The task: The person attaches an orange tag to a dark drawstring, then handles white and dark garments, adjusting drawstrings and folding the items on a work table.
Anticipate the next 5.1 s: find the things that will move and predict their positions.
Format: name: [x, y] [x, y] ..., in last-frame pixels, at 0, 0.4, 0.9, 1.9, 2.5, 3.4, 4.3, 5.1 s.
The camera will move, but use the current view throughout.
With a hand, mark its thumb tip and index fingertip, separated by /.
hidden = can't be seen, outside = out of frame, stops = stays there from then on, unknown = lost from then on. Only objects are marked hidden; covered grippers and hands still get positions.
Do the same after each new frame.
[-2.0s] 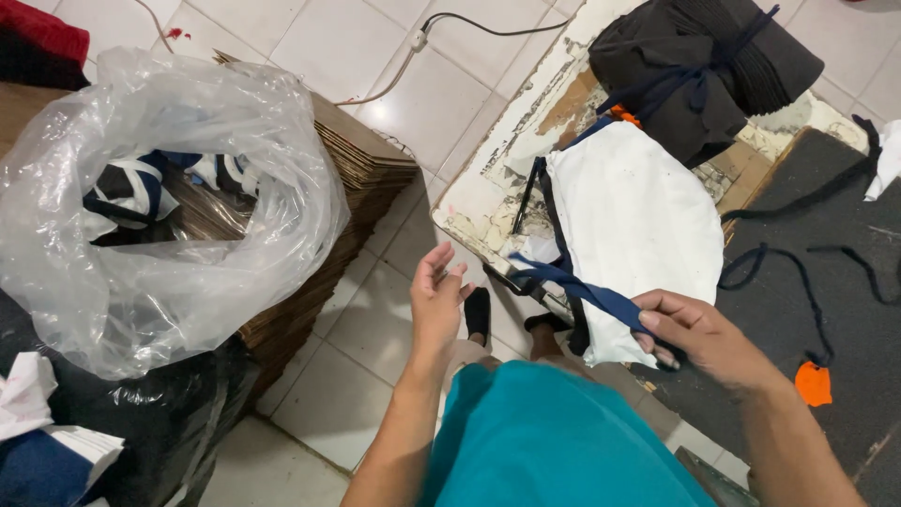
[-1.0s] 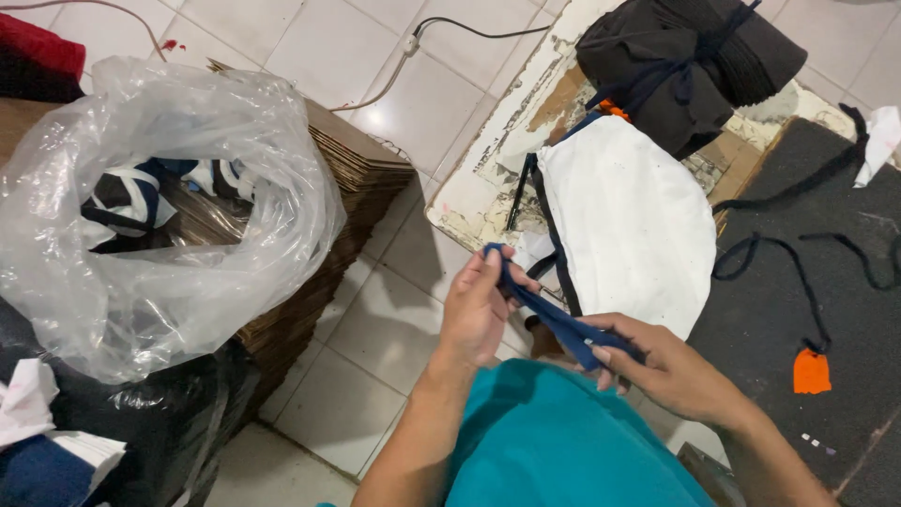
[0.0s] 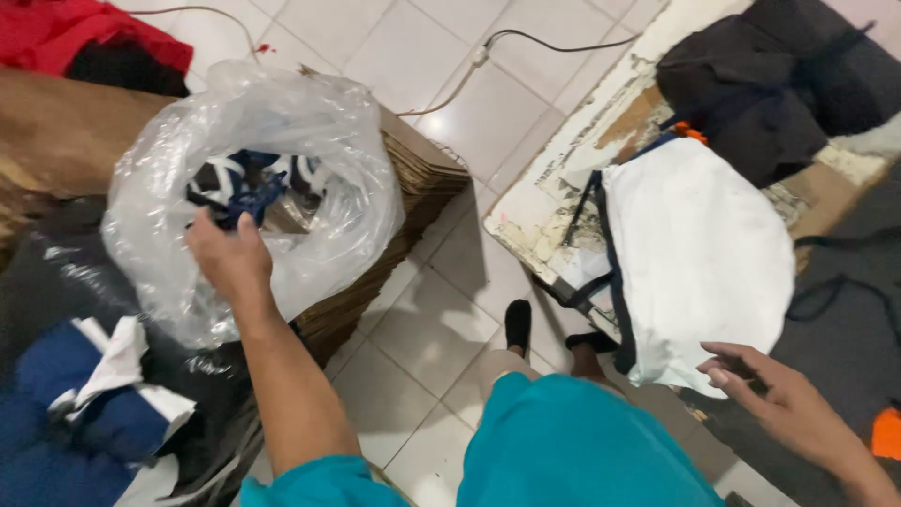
navy blue fabric strip: [246, 201] [308, 210] stops
stack of white fabric panels: [697, 256] [697, 256] [675, 247] [677, 246] [676, 247] [685, 245] stops
left hand: [242, 215]/[205, 210] [610, 319]/[596, 291] [669, 374]/[639, 332] [670, 393]/[647, 350] [670, 354]/[653, 335] [665, 355]/[647, 350] [656, 353]/[646, 354] [665, 350]/[643, 350]
right hand: [710, 368]/[699, 348] [715, 347]/[721, 317] [627, 328]/[666, 303] [666, 334]/[686, 301] [662, 334]/[689, 309] [673, 338]/[693, 318] [666, 343]/[690, 322] [666, 341]/[689, 326]

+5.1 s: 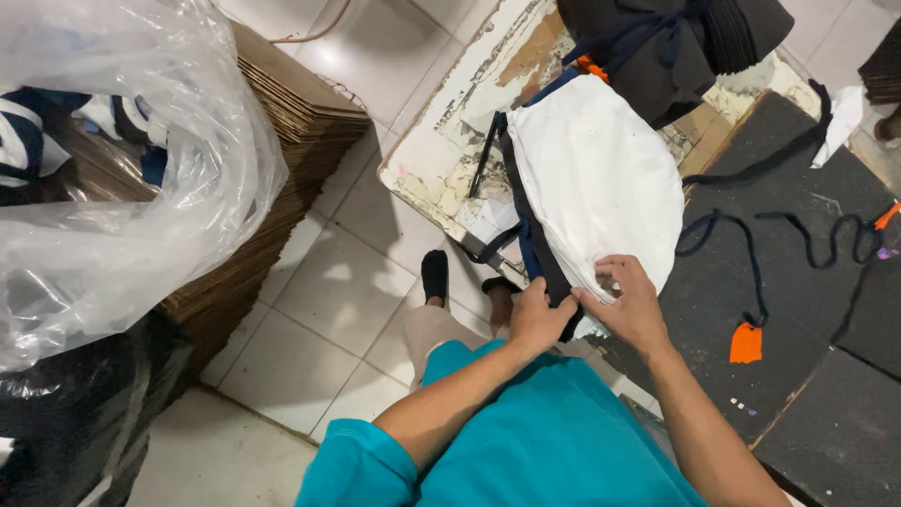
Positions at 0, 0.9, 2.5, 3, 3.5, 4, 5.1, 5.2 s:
stack of white fabric panels: [597, 190] [596, 193] hidden [825, 88] [596, 189] [593, 199] stops
smaller stack of dark gray fabric panels: [534, 232] [537, 228] [685, 240] [356, 337] [333, 341] [308, 343] [330, 346] [330, 341]
left hand: [575, 300]/[555, 301] [583, 308]/[564, 291] [650, 250]/[654, 229] [313, 379]/[288, 406] [226, 392]/[220, 333] [216, 395]/[218, 356] [243, 415]/[226, 371] [243, 418]/[226, 370]
right hand: [576, 291]/[596, 273] [616, 290]/[623, 281] unknown

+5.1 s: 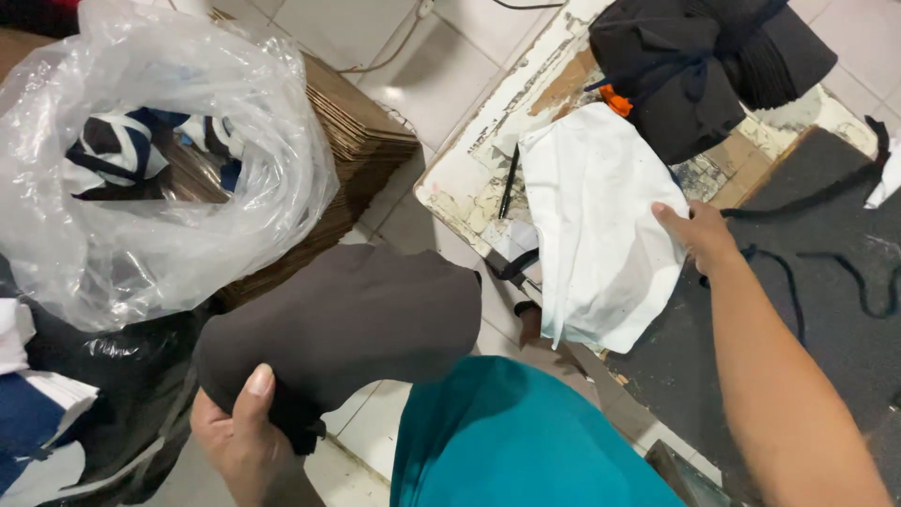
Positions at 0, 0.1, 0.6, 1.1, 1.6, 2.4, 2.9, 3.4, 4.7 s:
stack of white fabric panels: [602, 225] [604, 226] [619, 221] [625, 222] [609, 241] stops
smaller stack of dark gray fabric panels: [338, 327] [338, 322] [321, 333] [314, 327] [334, 315] [596, 299] outside outside [798, 437]
left hand: [260, 372]/[253, 337] [259, 373]/[252, 336] [251, 381]/[250, 347] [253, 362]/[255, 333] [275, 345]/[278, 311] [499, 319]/[488, 257] [730, 493]/[734, 469] [771, 396]/[782, 395] [718, 399]/[693, 363]
right hand: [657, 202]/[688, 204] [664, 202]/[688, 199] [677, 205]/[695, 214] [679, 270]/[690, 274] [658, 275]/[704, 247] [656, 331]/[641, 268] outside outside [886, 494]/outside

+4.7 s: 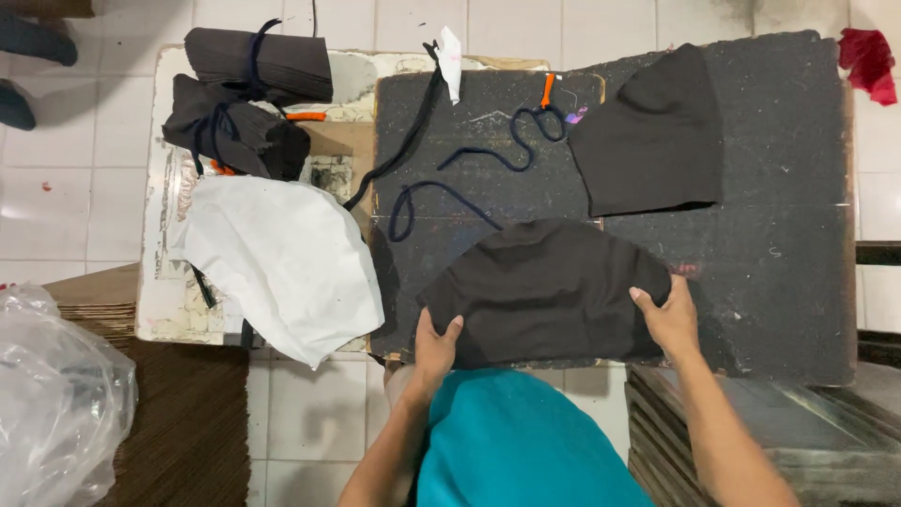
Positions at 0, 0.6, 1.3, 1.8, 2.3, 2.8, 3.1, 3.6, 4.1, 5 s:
smaller stack of dark gray fabric panels: [546, 296] [550, 294] [556, 307] [556, 305] [558, 300] [565, 294] [563, 293] [564, 293] [589, 303] [589, 303]
larger stack of dark gray fabric panels: [652, 141] [652, 141] [652, 141] [652, 141] [652, 141] [656, 140] [657, 134] [714, 121] [624, 256] [520, 302]
left hand: [461, 313]/[440, 298] [459, 316]/[430, 310] [460, 317]/[441, 305] [464, 317]/[437, 305] [465, 321]/[443, 302] [466, 326]/[431, 314] [466, 327]/[436, 313] [468, 321]/[439, 307] [456, 331]/[429, 313] [510, 305]/[493, 285]
right hand: [635, 290]/[666, 275] [624, 293]/[657, 306] [632, 315]/[667, 326] [643, 317]/[677, 334] [643, 325]/[676, 337] [685, 156]/[723, 148] [703, 118]/[725, 120] [778, 103]/[775, 95] [665, 254]/[656, 234] [526, 338]/[540, 280]

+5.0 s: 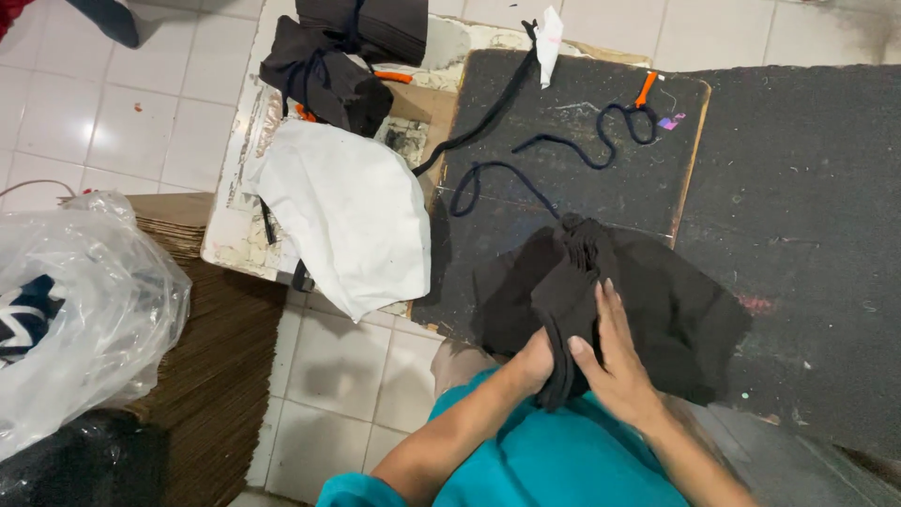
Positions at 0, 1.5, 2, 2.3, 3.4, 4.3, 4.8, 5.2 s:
smaller stack of dark gray fabric panels: [662, 317] [662, 317] [662, 317] [662, 317] [662, 317] [662, 317] [624, 304] [621, 311]
larger stack of dark gray fabric panels: [570, 303] [565, 311] [608, 314] [609, 309] [755, 199] [746, 195] stops
left hand: [559, 304]/[543, 281] [556, 333]/[561, 288] [479, 290]/[474, 283] [495, 287]/[487, 278] [614, 147]/[613, 127] [562, 252]/[559, 226] [531, 339]/[526, 296] [521, 348]/[516, 307]
right hand: [575, 339]/[599, 285] [582, 341]/[572, 342] [734, 324]/[757, 331] [723, 321]/[744, 328] outside/[899, 228] [864, 301]/outside [711, 337]/[721, 333] [708, 342]/[720, 372]

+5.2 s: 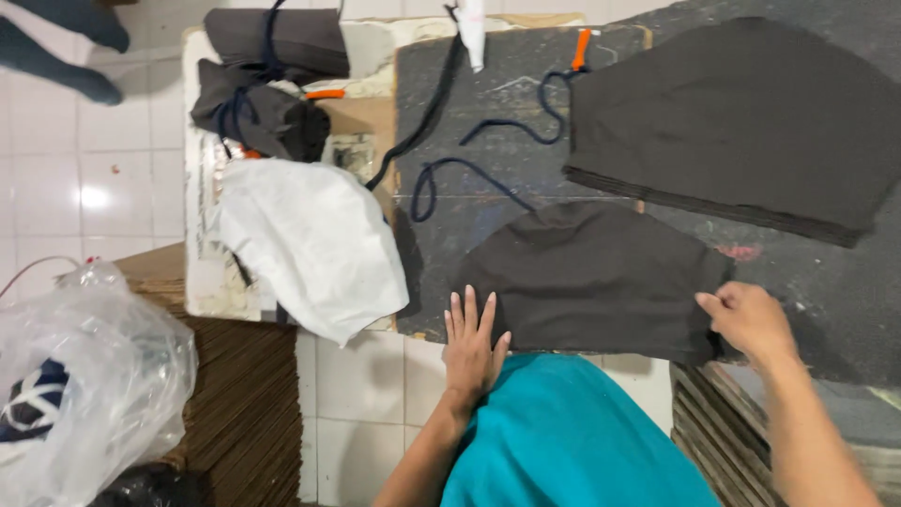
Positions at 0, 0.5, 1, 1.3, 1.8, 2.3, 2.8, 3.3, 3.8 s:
smaller stack of dark gray fabric panels: [594, 282] [596, 281] [605, 275] [614, 278] [547, 287] [547, 287] [547, 287] [547, 287] [579, 277]
left hand: [508, 334]/[494, 295] [486, 337]/[476, 303] [333, 307]/[296, 292] [331, 301]/[298, 276] [262, 262]/[232, 235] [249, 298]/[231, 277] [279, 305]/[277, 294] [279, 317]/[270, 288] [468, 295]/[463, 267]
right hand: [700, 293]/[716, 321] [700, 321]/[723, 349] [708, 313]/[727, 336] [718, 313]/[740, 333] [601, 371]/[631, 374] [408, 326]/[424, 307] [347, 276]/[386, 251] [623, 292]/[666, 291] [668, 285]/[727, 294]

